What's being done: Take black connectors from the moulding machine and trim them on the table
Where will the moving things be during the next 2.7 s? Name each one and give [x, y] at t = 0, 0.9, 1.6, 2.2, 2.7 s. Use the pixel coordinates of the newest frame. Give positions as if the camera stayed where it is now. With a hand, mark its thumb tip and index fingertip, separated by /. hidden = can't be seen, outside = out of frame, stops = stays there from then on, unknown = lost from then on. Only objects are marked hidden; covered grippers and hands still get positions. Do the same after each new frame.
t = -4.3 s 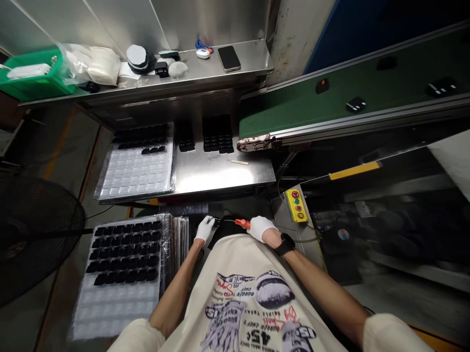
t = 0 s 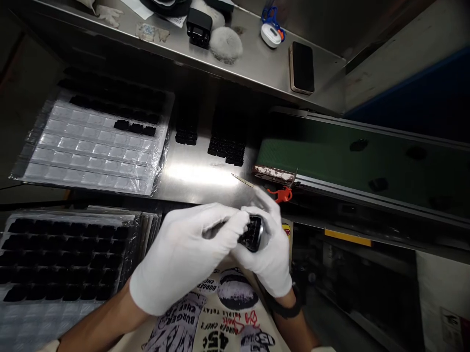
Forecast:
black connector: [250, 232] [232, 221] [236, 220] [248, 241] [246, 254]
left hand: [241, 216]/[246, 231] [228, 212]/[223, 222] [238, 217]/[229, 221] [231, 208]/[232, 227] [231, 215]/[231, 238]
right hand: [227, 241]/[238, 210] [331, 236]/[293, 194] [245, 244]/[261, 210] [232, 255]/[238, 220] [224, 277]/[231, 231]

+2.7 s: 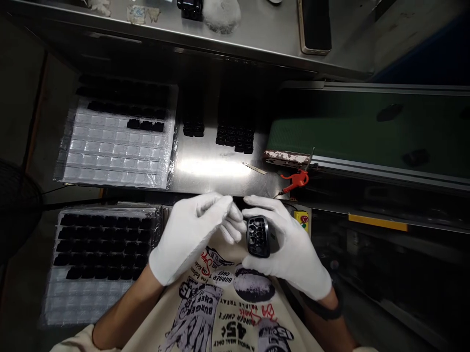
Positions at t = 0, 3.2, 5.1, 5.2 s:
black connector: hidden hidden [371, 303] [365, 295]
left hand: [238, 197]/[240, 220] [386, 208]/[363, 206] [388, 328]/[372, 293] [385, 321]/[370, 299]
right hand: [236, 259]/[241, 214] [328, 219]/[313, 230] [385, 311]/[369, 293] [388, 313]/[367, 286]

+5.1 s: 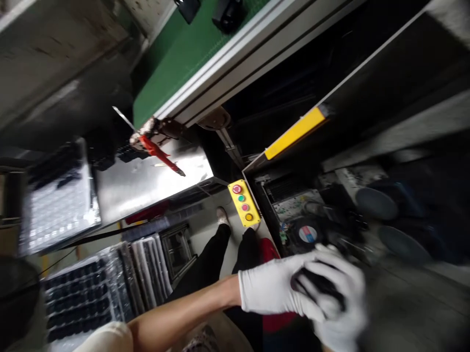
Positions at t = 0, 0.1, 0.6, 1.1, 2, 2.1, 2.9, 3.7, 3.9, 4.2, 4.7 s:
black connector: [312, 287] [300, 275] [282, 293] [267, 273] [264, 258] [265, 256] [257, 262] [258, 249] [262, 249] [201, 229] [110, 194]
black connector: hidden hidden [352, 215] [351, 215] [351, 214] [352, 212] [351, 214] [343, 210] [391, 204] [228, 209] [123, 182]
left hand: [332, 344]/[327, 266] [328, 326]/[318, 280] [301, 330]/[297, 306] [288, 303]/[283, 292] [278, 284]/[281, 269] [278, 284]/[282, 268] [272, 292]/[280, 278] [278, 278]/[284, 262] [277, 279]/[283, 262] [208, 234]/[213, 232] [118, 194]/[115, 192]
right hand: [329, 300]/[314, 268] [331, 305]/[299, 255] [335, 197]/[338, 202] [340, 196]/[340, 205] [339, 196]/[340, 204] [338, 196]/[340, 204] [341, 195]/[341, 203] [352, 194]/[354, 204] [330, 192]/[342, 197] [215, 207]/[223, 203] [121, 184]/[122, 181]

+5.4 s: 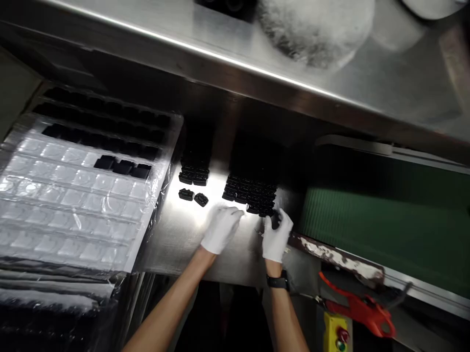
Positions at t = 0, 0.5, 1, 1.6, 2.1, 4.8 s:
black connector: [253, 208] [242, 223] [283, 320] outside outside hidden
black connector: [275, 219] [288, 273] outside outside outside hidden
left hand: [236, 217]/[242, 218] [242, 226]/[246, 224] [298, 333]/[287, 308] outside outside outside

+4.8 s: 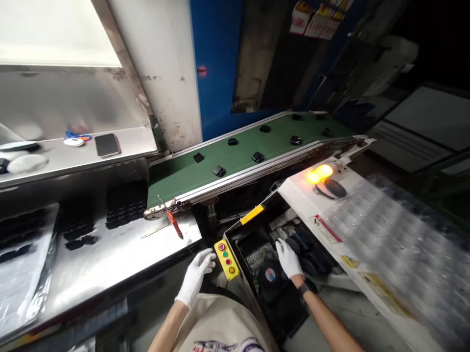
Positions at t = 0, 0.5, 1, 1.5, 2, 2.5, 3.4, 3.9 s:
black connector: [198, 157] [198, 157] [198, 157] [193, 160] [70, 281] [34, 273] [65, 271] [93, 266]
thin pale trimming knife: [154, 231] [154, 231] [154, 231] [154, 231] [154, 231] [144, 240] [114, 268] [125, 270]
left hand: [213, 253]/[213, 250] [184, 263]/[186, 260] [102, 247]/[119, 245] [82, 240]/[106, 240] [64, 263]/[67, 260] [15, 261]/[39, 249] [37, 282]/[61, 256] [64, 287]/[97, 262]

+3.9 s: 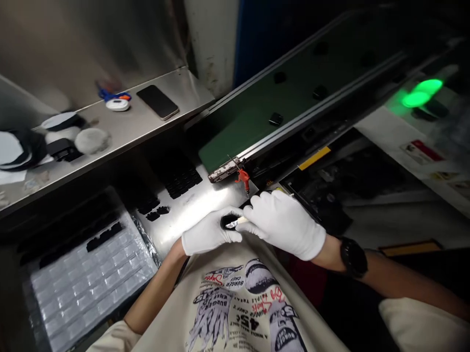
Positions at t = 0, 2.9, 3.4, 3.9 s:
thin pale trimming knife: [236, 223] hidden [218, 190] [218, 190]
left hand: [243, 237]/[247, 216] [185, 200]/[188, 200] unknown

